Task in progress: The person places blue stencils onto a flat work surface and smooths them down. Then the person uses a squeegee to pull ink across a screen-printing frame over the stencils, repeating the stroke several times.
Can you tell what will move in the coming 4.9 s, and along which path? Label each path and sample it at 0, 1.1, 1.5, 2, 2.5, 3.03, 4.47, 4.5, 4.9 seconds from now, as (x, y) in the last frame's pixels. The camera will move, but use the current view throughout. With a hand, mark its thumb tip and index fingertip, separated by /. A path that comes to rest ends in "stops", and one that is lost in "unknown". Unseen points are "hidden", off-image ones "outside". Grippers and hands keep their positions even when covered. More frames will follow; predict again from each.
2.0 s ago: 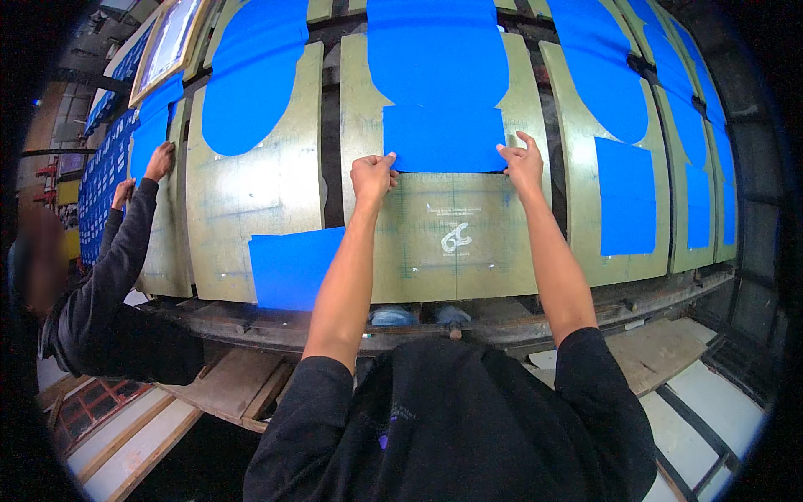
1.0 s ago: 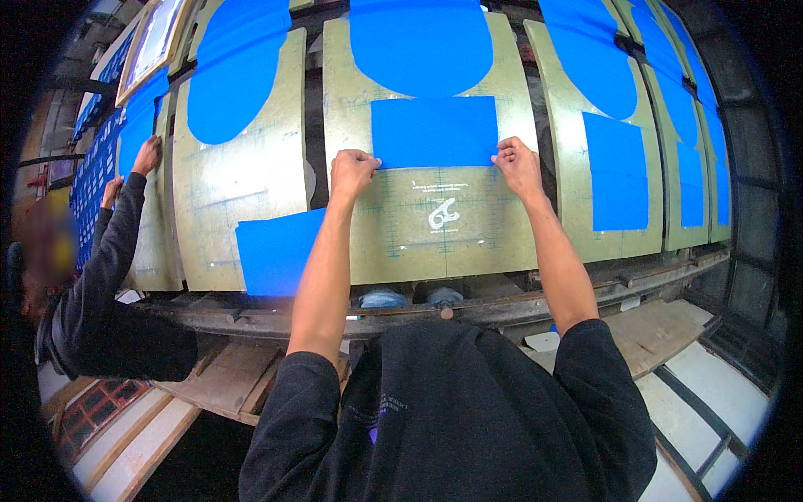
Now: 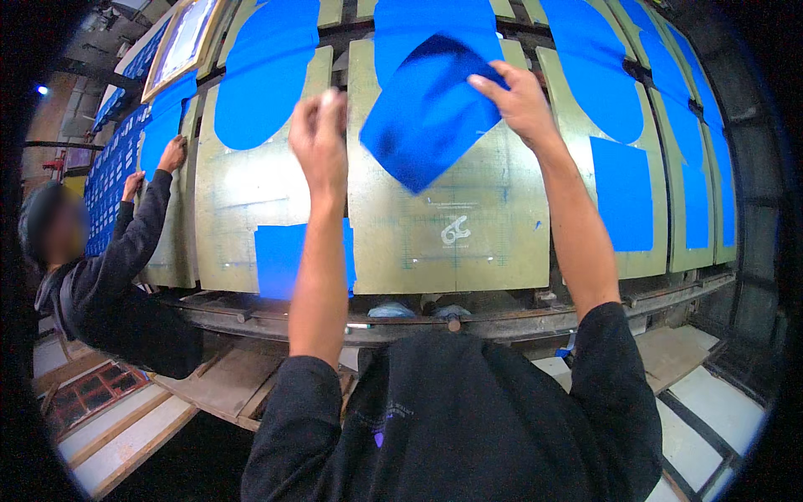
blue rectangular fabric piece: (429, 113) (451, 146) (451, 147) (451, 152) (449, 153) (450, 154) (458, 153) (459, 154) (451, 153)
left hand: (339, 108)/(354, 115) (399, 169)/(397, 175) (396, 174)/(394, 178) (394, 179)/(392, 183) (395, 181)/(392, 185) (396, 183)/(392, 187) (393, 195)/(387, 203) (385, 209)/(380, 216) (313, 310)/(317, 315)
right hand: (472, 87)/(469, 73) (506, 172)/(509, 168) (506, 176)/(509, 171) (506, 181)/(510, 176) (507, 181)/(512, 173) (506, 182)/(512, 172) (512, 164)/(525, 154) (505, 161)/(522, 146) (355, 199)/(355, 167)

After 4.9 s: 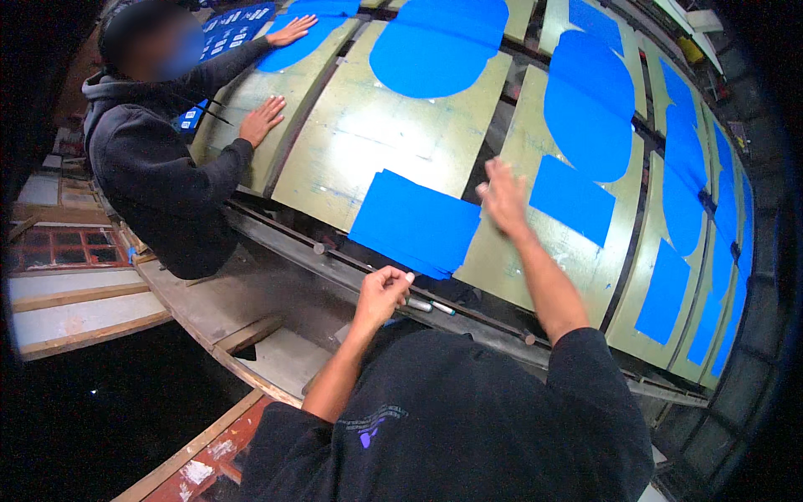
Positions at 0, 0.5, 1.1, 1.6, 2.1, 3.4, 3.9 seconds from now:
blue rectangular fabric piece: (415, 225) (408, 223) (511, 230) (561, 253) (569, 270) (564, 256) (563, 259)
left hand: (413, 275)/(409, 282) (429, 271)/(426, 280) (473, 215)/(488, 211) (521, 243)/(517, 242) (522, 244)/(519, 242) (511, 242)/(506, 247) (502, 249)/(498, 253)
right hand: (480, 195)/(493, 168) (435, 223)/(436, 217) (531, 228)/(542, 215) (577, 275)/(582, 272) (569, 295)/(575, 293) (575, 283)/(586, 271) (575, 288)/(581, 284)

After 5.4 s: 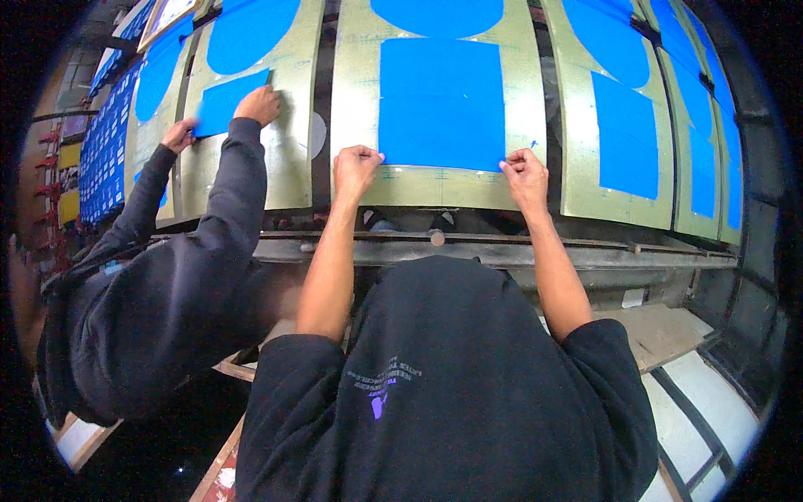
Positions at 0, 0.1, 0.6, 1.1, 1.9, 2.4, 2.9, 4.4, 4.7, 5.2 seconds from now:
left hand: (381, 157)/(375, 159) (381, 158)/(375, 160) (382, 160)/(376, 164) (382, 159)/(374, 164) (335, 280)/(337, 282) (298, 333)/(299, 333) (279, 339)/(284, 341) (152, 249)/(155, 250) (133, 226)/(136, 228) (118, 155)/(119, 156)
right hand: (502, 163)/(511, 160) (503, 163)/(512, 160) (503, 164)/(511, 161) (503, 163)/(511, 160) (422, 116)/(430, 86) (397, 106)/(410, 86) (356, 160)/(376, 140) (119, 248)/(128, 237) (99, 183)/(106, 176) (153, 126)/(160, 127)

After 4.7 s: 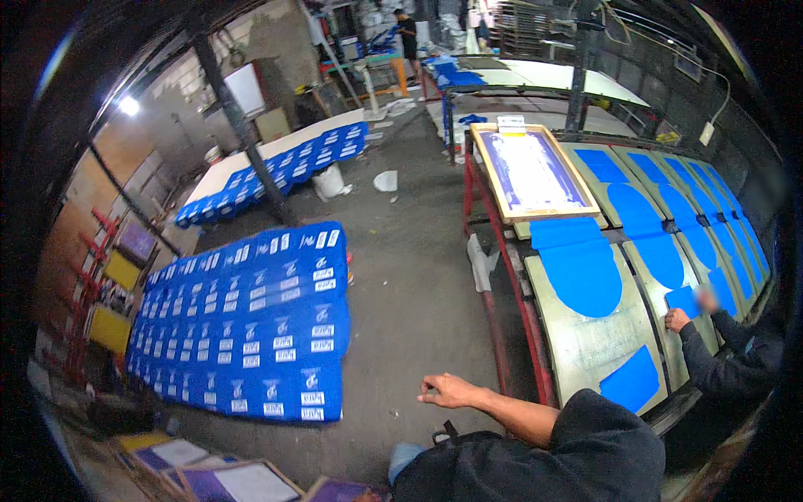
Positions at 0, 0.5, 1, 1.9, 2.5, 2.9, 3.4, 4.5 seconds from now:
wooden screen-printing frame: (532, 171) (532, 171) (532, 171) (532, 171) (532, 171) (529, 168) (541, 175) (534, 188)
left hand: (366, 471)/(372, 475) (317, 351)/(319, 355) (342, 236)/(344, 239) (399, 141)/(398, 144) (539, 129)/(541, 133) (551, 164)/(557, 168) (561, 158)/(566, 164) (557, 173)/(566, 177)
right hand: (418, 400)/(424, 391) (428, 336)/(435, 340) (430, 291)/(434, 296) (431, 214)/(432, 220) (457, 184)/(457, 194) (477, 160)/(468, 170) (481, 169)/(473, 177) (479, 177)/(472, 186)

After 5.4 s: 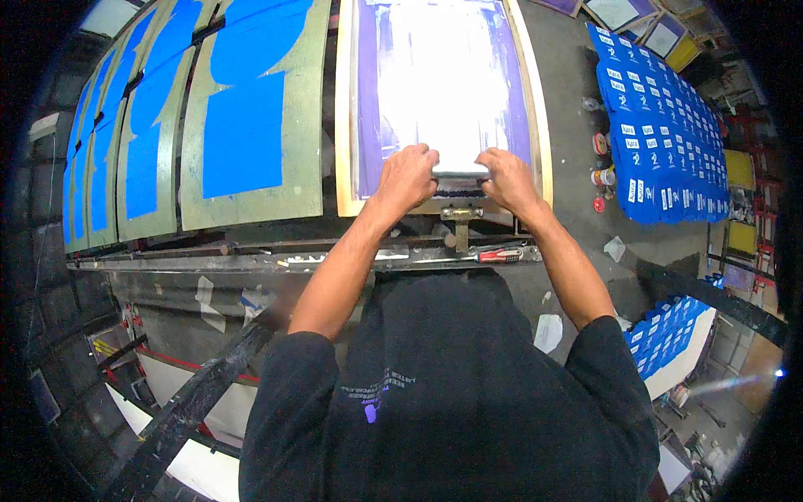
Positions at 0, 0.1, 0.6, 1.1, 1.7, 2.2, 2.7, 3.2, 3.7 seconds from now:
metal squeegee with yellow blade: (459, 172) (460, 175) (471, 120) outside (450, 78) (458, 182) (445, 10) (443, 27) (454, 124)
left hand: (427, 183)/(432, 167) (428, 180)/(432, 166) (424, 121)/(433, 113) (406, 1)/outside (416, 87)/(421, 81) (423, 191)/(429, 182) (410, 21)/(416, 13) (413, 40)/(415, 30) (421, 134)/(424, 124)
right hand: (487, 180)/(478, 163) (487, 178)/(479, 164) (494, 129)/(492, 116) (464, 7)/outside (481, 91)/(472, 81) (490, 193)/(485, 179) (473, 28)/(465, 15) (474, 42)/(466, 32) (484, 134)/(477, 122)

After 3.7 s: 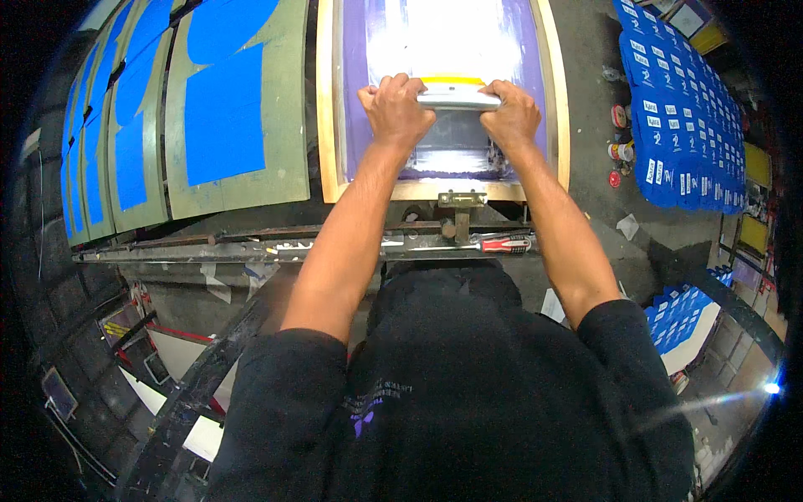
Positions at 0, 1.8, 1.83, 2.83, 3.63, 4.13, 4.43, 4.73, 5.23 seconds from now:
wooden screen-printing frame: (442, 69) (366, 43) (348, 45) (256, 77) stops
metal squeegee with yellow blade: (455, 95) (352, 192) (352, 192) (352, 192) (256, 192) (272, 180) (264, 94) outside outside
left hand: (418, 105)/(422, 94) (261, 138)/(247, 122) (245, 143)/(232, 127) (190, 161)/(182, 149) (216, 220)/(205, 187) (218, 193)/(221, 183) (198, 113)/(203, 100) (215, 2)/outside outside
right hand: (493, 105)/(484, 92) (509, 150)/(526, 142) (488, 148)/(507, 140) (345, 141)/(363, 131) (256, 222)/(260, 178) (271, 185)/(264, 173) (253, 95)/(253, 77) outside outside

